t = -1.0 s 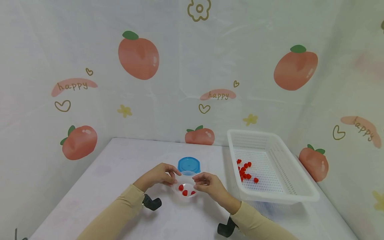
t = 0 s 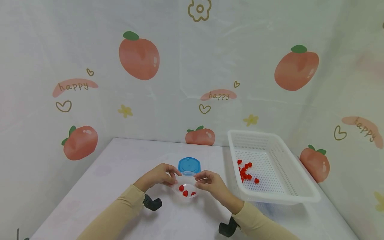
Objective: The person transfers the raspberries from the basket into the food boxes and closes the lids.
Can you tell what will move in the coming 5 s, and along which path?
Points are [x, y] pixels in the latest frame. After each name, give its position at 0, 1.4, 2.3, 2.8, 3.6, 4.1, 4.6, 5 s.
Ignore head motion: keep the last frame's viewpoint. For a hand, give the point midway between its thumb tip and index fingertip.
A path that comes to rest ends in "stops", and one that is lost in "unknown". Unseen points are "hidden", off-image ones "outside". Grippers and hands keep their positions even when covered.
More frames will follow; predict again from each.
red raspberry: [250, 165] [250, 165] [250, 165] [250, 165] [250, 165] [251, 166] [254, 162] [250, 151]
right hand: [193, 181] [248, 126] [251, 153] [248, 162] [248, 169] [249, 170] [253, 163] [248, 151]

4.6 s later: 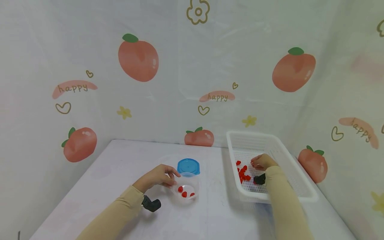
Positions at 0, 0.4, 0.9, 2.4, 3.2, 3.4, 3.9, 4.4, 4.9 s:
red raspberry: [253, 163] [249, 152] [239, 140] [200, 166] [196, 181] [196, 182] [196, 182] [196, 183] [185, 185]
right hand: [251, 164] [247, 152] [238, 140] [197, 168] [193, 182] stops

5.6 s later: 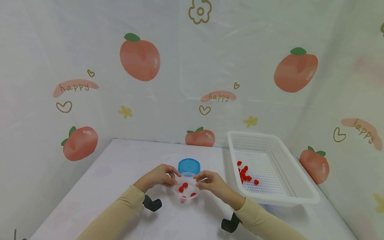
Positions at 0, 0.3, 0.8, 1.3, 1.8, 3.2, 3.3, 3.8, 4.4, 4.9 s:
right hand: [193, 183] [193, 180] [206, 158] [234, 129] [244, 132] [246, 167] [246, 168] [246, 170] [246, 171] [246, 162]

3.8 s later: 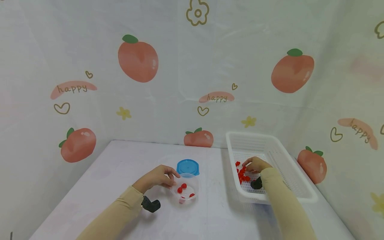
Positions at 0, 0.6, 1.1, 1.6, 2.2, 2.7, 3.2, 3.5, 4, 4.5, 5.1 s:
red raspberry: [244, 169] [245, 168] [245, 161] [246, 145] [239, 137] [225, 140] [210, 150] [202, 160] [196, 174] [195, 180] [194, 181]
right hand: [244, 170] [245, 171] [245, 162] [245, 146] [239, 137] [224, 142] [208, 152] [200, 161] [193, 176] [193, 181] [192, 182]

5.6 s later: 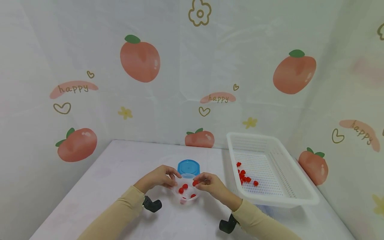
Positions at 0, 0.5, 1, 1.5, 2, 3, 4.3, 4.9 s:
red raspberry: [195, 183] [187, 191] stops
right hand: [193, 184] [193, 184] [194, 177] [213, 150] [241, 130] [238, 152] [238, 169] [238, 157]

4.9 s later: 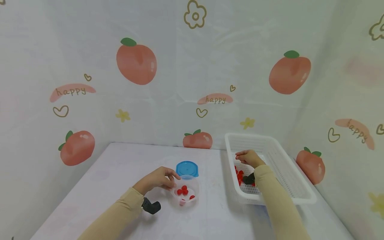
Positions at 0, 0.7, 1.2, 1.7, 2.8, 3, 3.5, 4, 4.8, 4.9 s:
red raspberry: [238, 157] [234, 137] [222, 139] [208, 152] [197, 184] [197, 184] [196, 185] [191, 190] stops
right hand: [236, 158] [234, 137] [221, 139] [207, 153] [194, 185] [194, 185] [194, 186] [195, 186] [209, 156] [217, 146]

